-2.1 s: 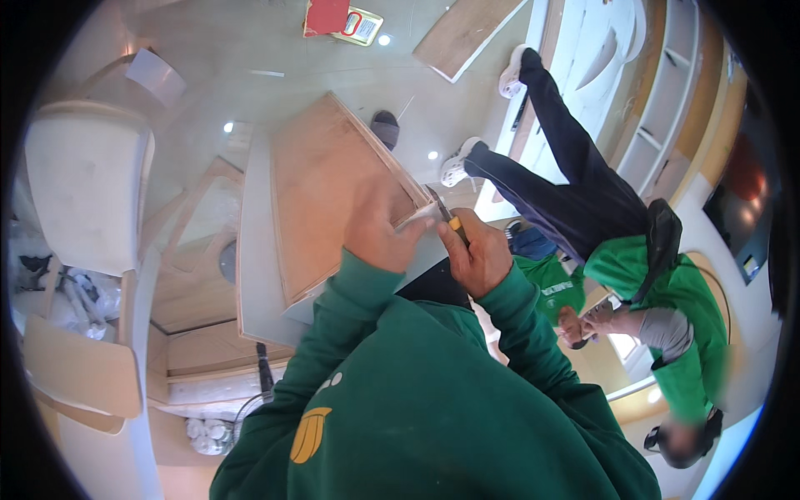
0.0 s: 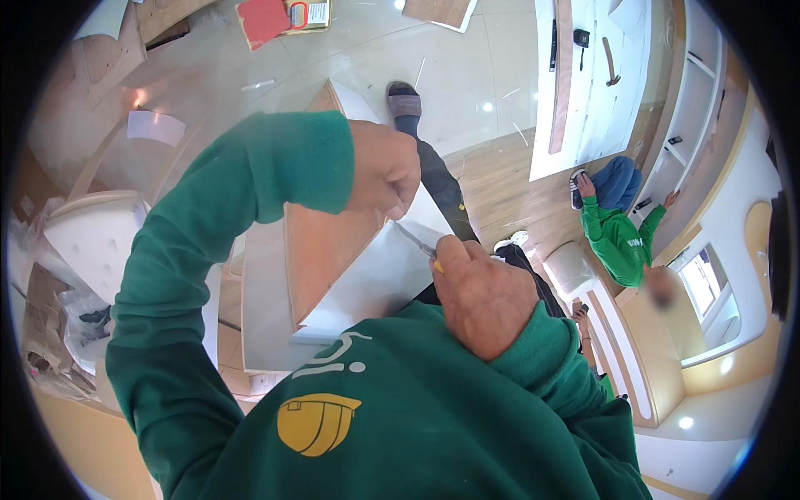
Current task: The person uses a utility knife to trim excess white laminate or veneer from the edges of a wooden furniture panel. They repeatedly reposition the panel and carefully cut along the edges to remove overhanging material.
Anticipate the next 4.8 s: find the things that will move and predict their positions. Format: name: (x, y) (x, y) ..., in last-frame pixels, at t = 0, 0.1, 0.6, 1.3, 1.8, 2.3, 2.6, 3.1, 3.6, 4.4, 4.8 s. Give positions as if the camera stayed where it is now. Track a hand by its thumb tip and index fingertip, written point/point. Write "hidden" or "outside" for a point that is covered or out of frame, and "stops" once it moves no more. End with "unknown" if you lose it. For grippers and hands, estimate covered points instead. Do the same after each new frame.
yellow and black utility knife: (436, 261) (436, 261) (431, 249) (432, 247) (441, 230) (434, 225) (428, 215) (488, 220) (470, 254) (437, 258) (430, 250)
left hand: (393, 209)/(392, 204) (394, 207)/(391, 205) (390, 192)/(384, 194) (380, 167)/(393, 157) (387, 249)/(375, 225) (388, 244)/(378, 229) (390, 242)/(378, 228) (362, 215)/(370, 185) (395, 214)/(400, 208) (403, 207)/(400, 202) (405, 205)/(405, 200)
right hand: (450, 272)/(456, 264) (448, 272)/(457, 265) (449, 268)/(456, 266) (454, 265)/(456, 259) (450, 250)/(457, 246) (444, 240)/(459, 242) (443, 241)/(454, 238) (461, 220)/(461, 218) (465, 263)/(470, 243) (444, 270)/(454, 264) (440, 264)/(453, 261)

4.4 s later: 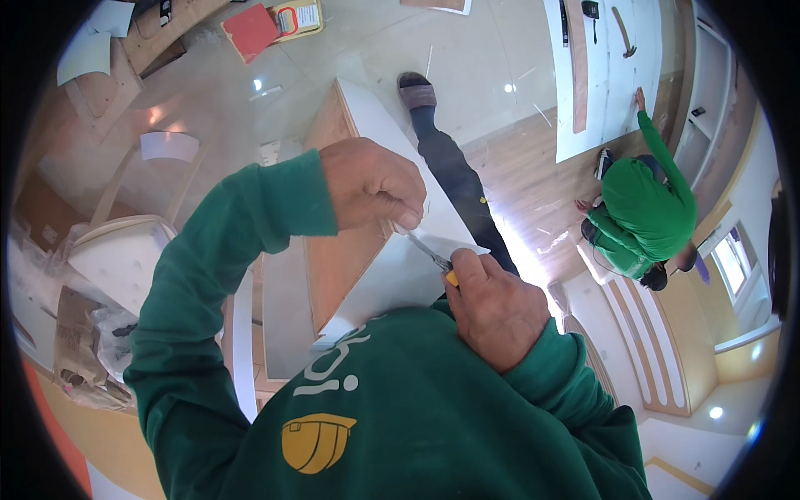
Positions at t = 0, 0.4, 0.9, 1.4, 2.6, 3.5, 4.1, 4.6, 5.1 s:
yellow and black utility knife: (450, 274) (442, 265) (432, 249) (444, 262) (470, 280) (449, 260) (462, 274) (469, 274) (463, 259)
left hand: (409, 223)/(406, 217) (412, 220)/(412, 213) (415, 217)/(417, 210) (418, 216)/(421, 209) (410, 228)/(422, 220) (426, 218)/(428, 211) (430, 214)/(436, 210) (434, 207)/(438, 203) (439, 199)/(441, 194)
right hand: (458, 286)/(468, 279) (453, 280)/(467, 276) (449, 270)/(462, 269) (466, 289)/(471, 277) (466, 294)/(480, 275) (472, 287)/(476, 277) (482, 294)/(486, 281) (483, 288)/(489, 281) (483, 286)/(488, 274)

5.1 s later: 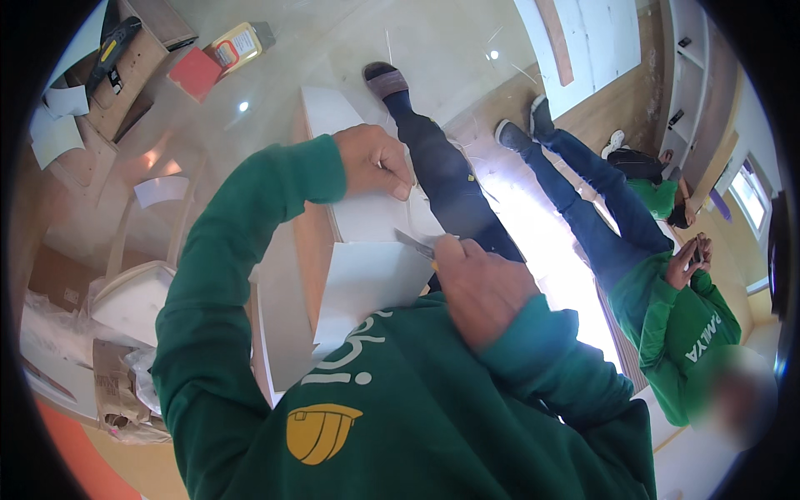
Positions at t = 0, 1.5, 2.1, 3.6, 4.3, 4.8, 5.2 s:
yellow and black utility knife: (431, 254) (450, 250) (466, 253) (487, 252) (395, 224) (213, 276) (472, 173)
white laminated wooden drawer: (344, 237) (344, 237) (344, 237) (344, 237) (334, 247) (297, 262) (304, 210)
small white strip: hidden hidden (374, 131) (262, 308) (339, 318) (375, 266) (377, 207)
left hand: (400, 194)/(403, 188) (412, 175)/(414, 169) (364, 125)/(361, 123) (229, 317)/(229, 301) (328, 326)/(300, 299) (391, 284)/(372, 265) (409, 217)/(393, 200)
right hand: (457, 278)/(461, 265) (473, 276)/(477, 266) (473, 254)/(477, 242) (458, 250)/(468, 221) (356, 241)/(373, 222) (239, 289)/(223, 262) (403, 230)/(409, 159)

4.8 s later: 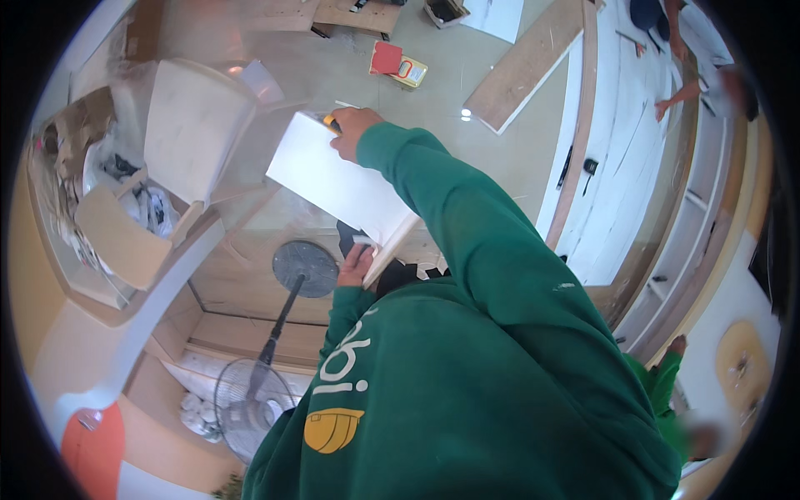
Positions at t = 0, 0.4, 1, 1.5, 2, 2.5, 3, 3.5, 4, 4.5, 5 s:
yellow and black utility knife: (332, 122) (494, 176) (395, 272) (389, 301) (499, 301) (490, 301) (357, 248) (332, 222) (328, 186) (329, 206) (332, 201)
white laminated wooden drawer: (344, 181) (370, 166) (364, 198) (364, 198) (387, 186) stops
small white strip: (364, 240) (404, 203) (358, 275) hidden hidden hidden hidden (325, 136) (308, 170) (343, 137) (357, 146)
left hand: (365, 258)/(360, 241) (418, 220)/(412, 210) (362, 281)/(356, 267) (340, 299)/(353, 265) (375, 179)/(371, 149) (330, 179)/(320, 157) (316, 229)/(307, 205) (334, 169)/(327, 142) (307, 175)/(319, 172) (338, 157)/(349, 147) (348, 173)/(362, 155)
right hand: (335, 142)/(341, 125) (459, 171)/(473, 159) (376, 278)/(385, 248) (366, 310)/(378, 308) (486, 303)/(496, 299) (479, 288)/(482, 284) (343, 240)/(353, 238) (323, 225)/(338, 231) (312, 192)/(332, 190) (321, 209)/(334, 213) (325, 206)/(338, 212)

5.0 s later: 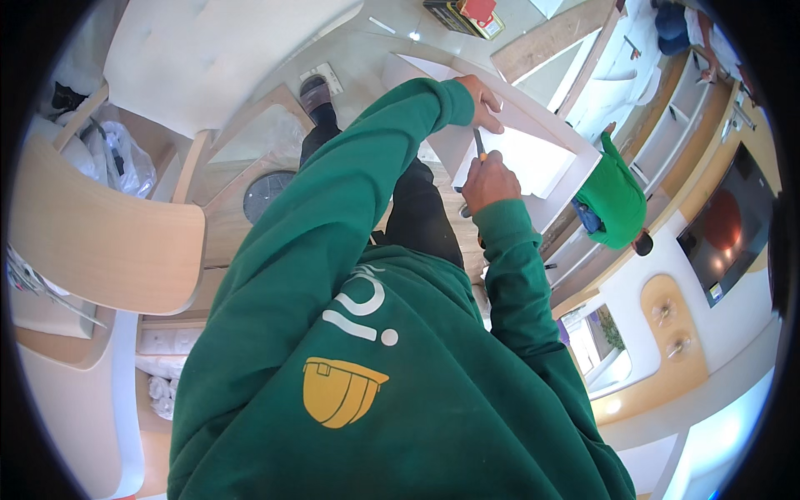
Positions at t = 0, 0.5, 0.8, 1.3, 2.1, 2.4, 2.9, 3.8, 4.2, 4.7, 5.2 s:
yellow and black utility knife: (482, 157) (480, 161) (473, 154) (470, 157) (468, 180) (465, 166) (461, 170) (456, 180) (453, 182) stops
right hand: (476, 161)/(486, 171) (471, 165)/(483, 172) (467, 162)/(478, 168) (464, 163)/(475, 171) (460, 182)/(470, 187) (460, 173)/(469, 179) (455, 177)/(466, 182) (451, 186)/(459, 193) (447, 190)/(455, 197) stops

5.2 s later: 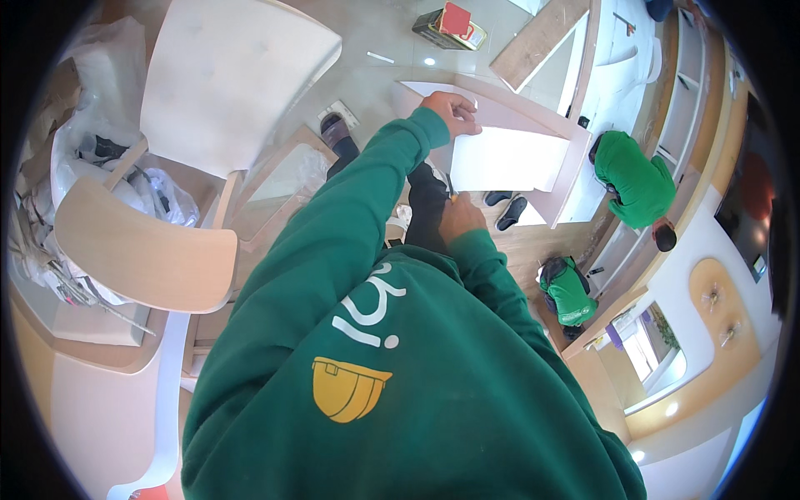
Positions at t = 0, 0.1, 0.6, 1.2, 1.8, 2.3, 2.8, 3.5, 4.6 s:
yellow and black utility knife: (452, 195) (453, 199) (451, 198) (453, 204) (514, 224) (513, 253) (516, 246) (491, 248) (484, 177)
small white strip: (476, 104) (476, 104) (475, 103) (474, 99) (417, 112) (422, 155) (427, 197) (426, 215) (454, 169)
left hand: (478, 131)/(470, 110) (478, 131)/(470, 111) (477, 131)/(470, 110) (478, 131)/(471, 107) (440, 134)/(430, 119) (471, 150)/(445, 125) (438, 205)/(434, 194) (434, 219)/(437, 212) (461, 174)/(462, 170)
right hand: (449, 202)/(458, 206) (447, 201)/(457, 206) (446, 203)/(455, 207) (448, 209)/(458, 211) (505, 207)/(501, 211) (496, 223)/(493, 226) (487, 231)/(495, 235) (483, 254)/(488, 244) (485, 187)/(497, 176)

